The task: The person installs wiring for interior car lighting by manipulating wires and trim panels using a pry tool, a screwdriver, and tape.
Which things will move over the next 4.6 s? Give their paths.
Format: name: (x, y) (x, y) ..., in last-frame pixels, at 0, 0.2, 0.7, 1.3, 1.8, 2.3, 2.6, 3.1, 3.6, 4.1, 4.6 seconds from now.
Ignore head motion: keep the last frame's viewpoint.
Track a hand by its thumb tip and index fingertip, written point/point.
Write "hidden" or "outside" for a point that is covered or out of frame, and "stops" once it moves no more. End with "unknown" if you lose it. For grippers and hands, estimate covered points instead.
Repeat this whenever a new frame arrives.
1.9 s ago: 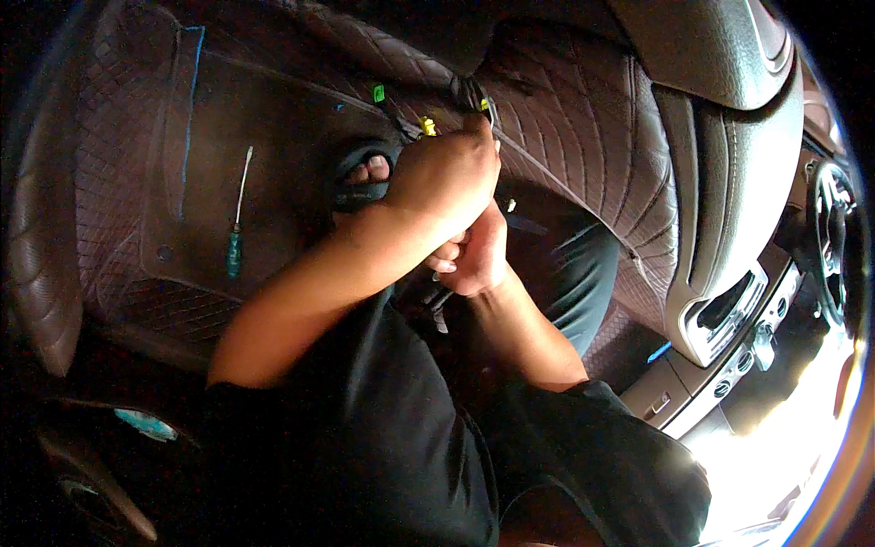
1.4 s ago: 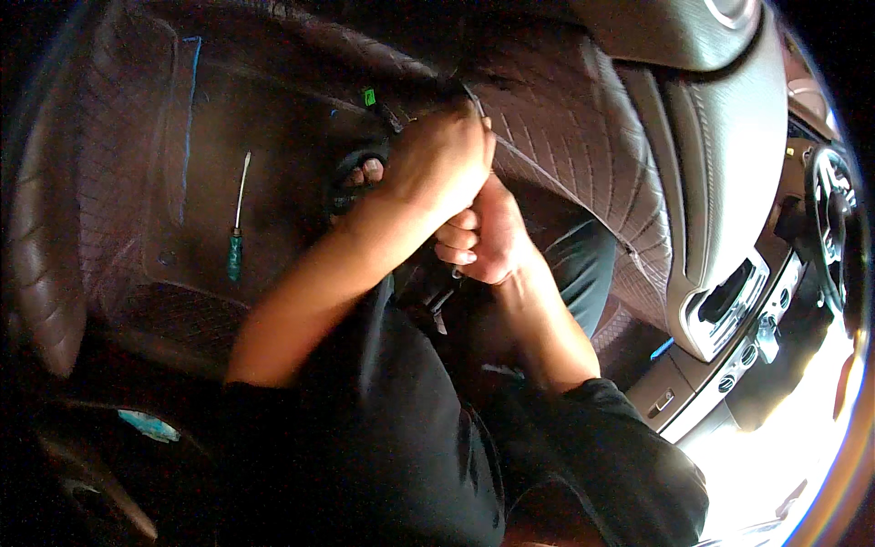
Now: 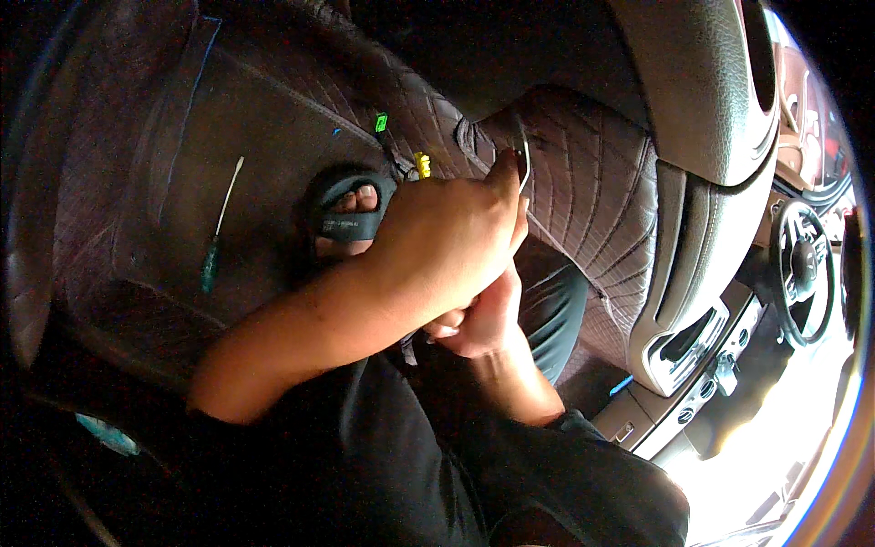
flat metal pry tool: (526, 178) (526, 175) (525, 174) (526, 165) (519, 138) (513, 151) (517, 145) (496, 190) (520, 253) (518, 170) (524, 211)
left hand: (514, 207)/(494, 179) (511, 209)/(499, 161) (508, 211)/(500, 160) (504, 207)/(498, 165) (511, 197)/(493, 188) (491, 203)/(482, 191) (495, 197)/(483, 188) (536, 150)/(469, 147) (453, 122)/(456, 143) (530, 208)/(503, 170) (547, 158)/(503, 165)
right hand: (501, 221)/(453, 267) (506, 218)/(467, 283) (512, 222)/(488, 287) (504, 223)/(471, 276) (505, 200)/(494, 271) (481, 222)/(462, 269) (475, 215)/(462, 262) (488, 186)/(479, 226) (509, 271)/(480, 290) (504, 211)/(436, 218) (507, 249)/(498, 289)

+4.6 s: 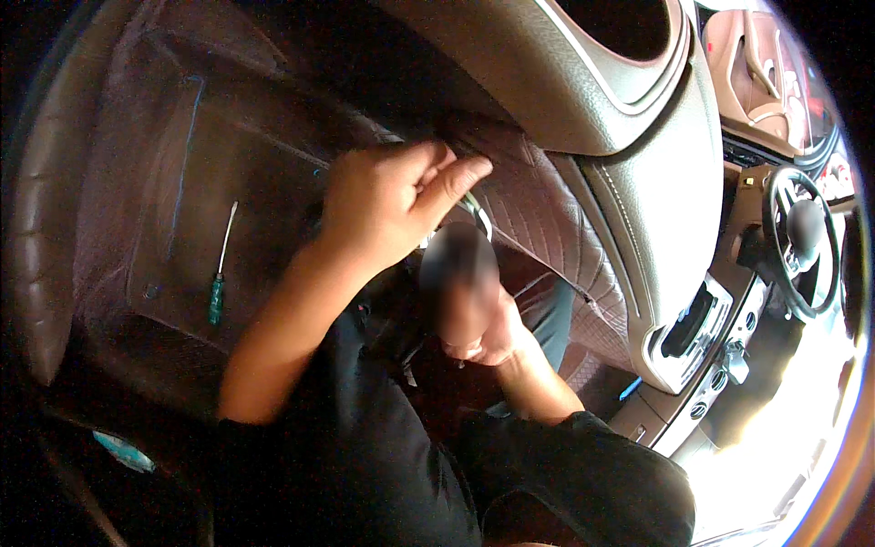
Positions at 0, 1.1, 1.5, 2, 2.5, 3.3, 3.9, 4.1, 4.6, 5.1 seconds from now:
flat metal pry tool: (484, 224) (488, 198) (490, 195) (483, 197) (476, 259) (483, 285) (457, 304) (457, 302) (502, 334) (543, 344)
left hand: (476, 170)/(443, 184) (478, 191)/(469, 185) (470, 187)/(473, 188) (470, 182)/(463, 183) (484, 164)/(479, 185) (528, 207)/(517, 212) (432, 194)/(438, 182) (428, 197)/(430, 167) (499, 238)/(513, 231) (618, 334)/(633, 275)
right hand: (474, 262)/(466, 301) (466, 250)/(475, 241) (468, 228)/(481, 226) (461, 217)/(482, 222) (468, 270)/(484, 267) (482, 308)/(482, 306) (459, 322)/(461, 320) (461, 321)/(460, 320) (511, 353)/(513, 344) (534, 349)/(524, 351)

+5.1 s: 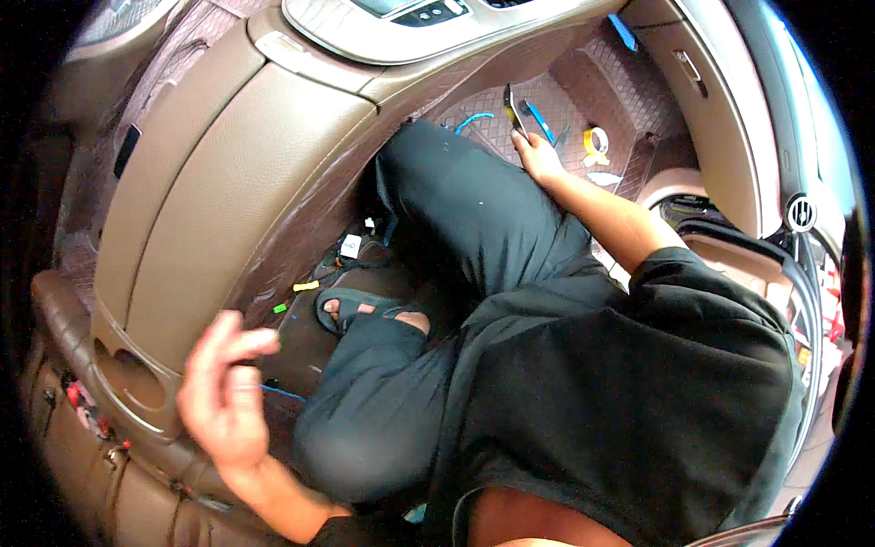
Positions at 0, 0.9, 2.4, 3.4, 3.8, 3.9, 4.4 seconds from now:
flat metal pry tool: (517, 120) (501, 152) stops
left hand: (251, 364)/(229, 310) (248, 209)/(211, 137) (261, 224)/(199, 160) (240, 254)/(182, 173) (245, 246)/(183, 170) (256, 232)/(188, 157) (235, 228)/(181, 157)
right hand: (514, 136)/(519, 144) (395, 110)/(404, 108) (495, 168)/(509, 148) (495, 169)/(508, 148) (496, 170)/(510, 149) (497, 167)/(509, 148) (574, 148)/(578, 143)

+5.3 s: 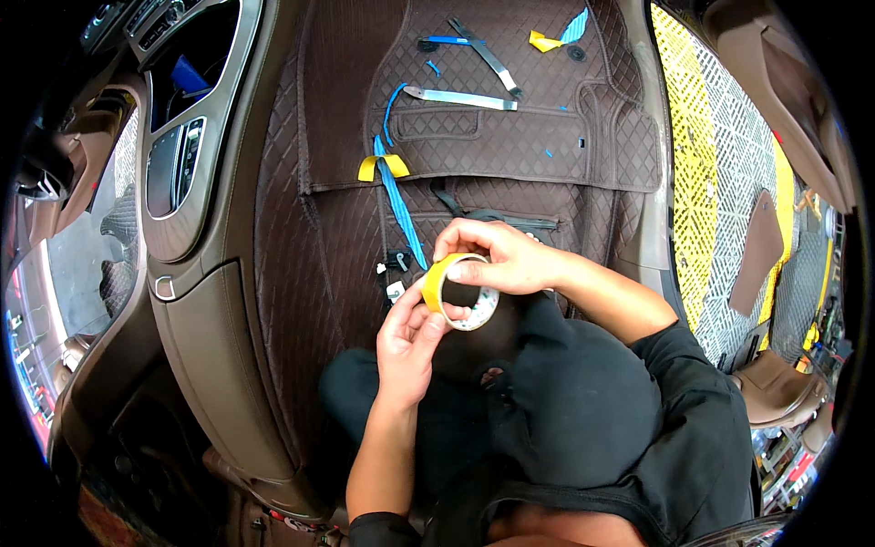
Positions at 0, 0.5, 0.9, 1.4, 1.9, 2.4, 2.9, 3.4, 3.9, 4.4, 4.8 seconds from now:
roll of yellow tape: (459, 291) (415, 262) (427, 257) (448, 277) (401, 259) (437, 285) (435, 278) (433, 280) (426, 274) stops
blue utility knife: (448, 40) (448, 40) (448, 40) (448, 40) (444, 67) (478, 131) (485, 206) (454, 247) (444, 255) (439, 256) (508, 180)
strip of yellow tape: hidden hidden hidden (436, 216) (411, 215) (420, 232) (410, 229) (406, 227) (401, 226) (392, 221) (390, 219)
left hand: (440, 314)/(432, 278) (441, 277)/(427, 265) (455, 277)/(419, 236) (441, 267)/(443, 248) (427, 259)/(417, 252) (429, 252)/(431, 238) (430, 259)/(413, 232) (438, 271)/(411, 228) (438, 270)/(415, 233) stops
right hand: (455, 278)/(441, 258) (447, 273)/(437, 248) (454, 243)/(458, 231) (431, 166)/(437, 154) (460, 58)/(455, 50) (483, 119)/(470, 114) (499, 214)/(491, 206) (480, 249)/(460, 233) (476, 256)/(450, 239) (472, 260)/(451, 241) (524, 193)/(517, 171)

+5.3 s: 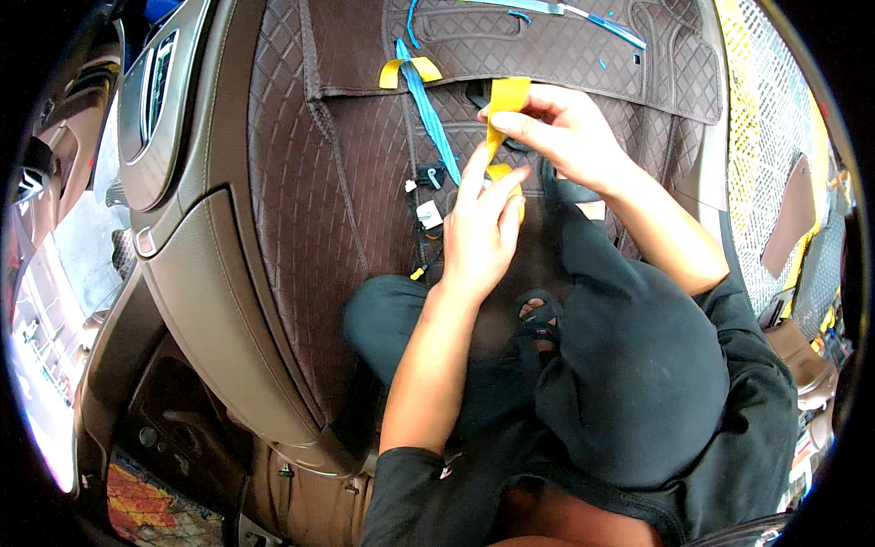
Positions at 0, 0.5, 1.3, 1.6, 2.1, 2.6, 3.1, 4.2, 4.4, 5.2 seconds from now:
roll of yellow tape: (507, 191) (532, 183) stops
strip of yellow tape: (503, 109) (479, 128) (394, 162) (394, 162) (379, 126) (358, 87) hidden hidden hidden hidden
brown quilted floor mat: (513, 34) (513, 34) (513, 34) (509, 39) (531, 49) (533, 43) (517, 33) (500, 30) (501, 27) (509, 27)
left hand: (515, 201)/(521, 170) (497, 186)/(469, 155) (372, 175)/(381, 162) (371, 174)/(383, 166) (360, 136)/(374, 131) (340, 96)/(330, 92) (322, 90)/(313, 94) (320, 85)/(330, 61) (325, 83)/(332, 57) (367, 69)/(358, 56)
right hand: (501, 119)/(487, 115) (500, 142)/(481, 115) (416, 145)/(410, 118) (352, 97)/(358, 71) (378, 60)/(405, 50) (380, 63)/(404, 50) (376, 78)/(404, 64) (381, 78)/(392, 63) (388, 81)/(396, 63) (391, 88)/(391, 73)

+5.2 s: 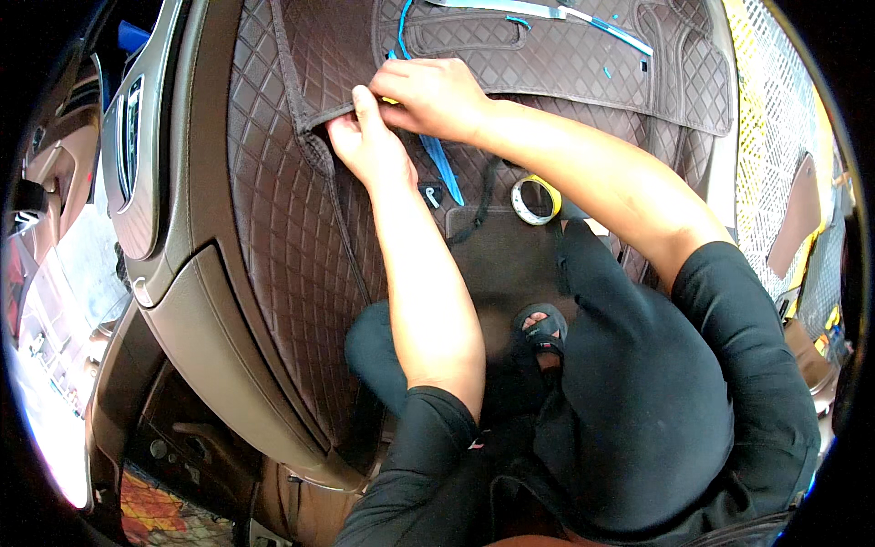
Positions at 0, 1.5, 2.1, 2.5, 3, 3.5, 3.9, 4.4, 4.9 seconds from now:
brown quilted floor mat: (509, 44) (442, 69) (460, 64) stops
right hand: (385, 108)/(385, 93) (354, 76)/(340, 80) (356, 72)/(342, 73) (359, 71)/(345, 71) stops

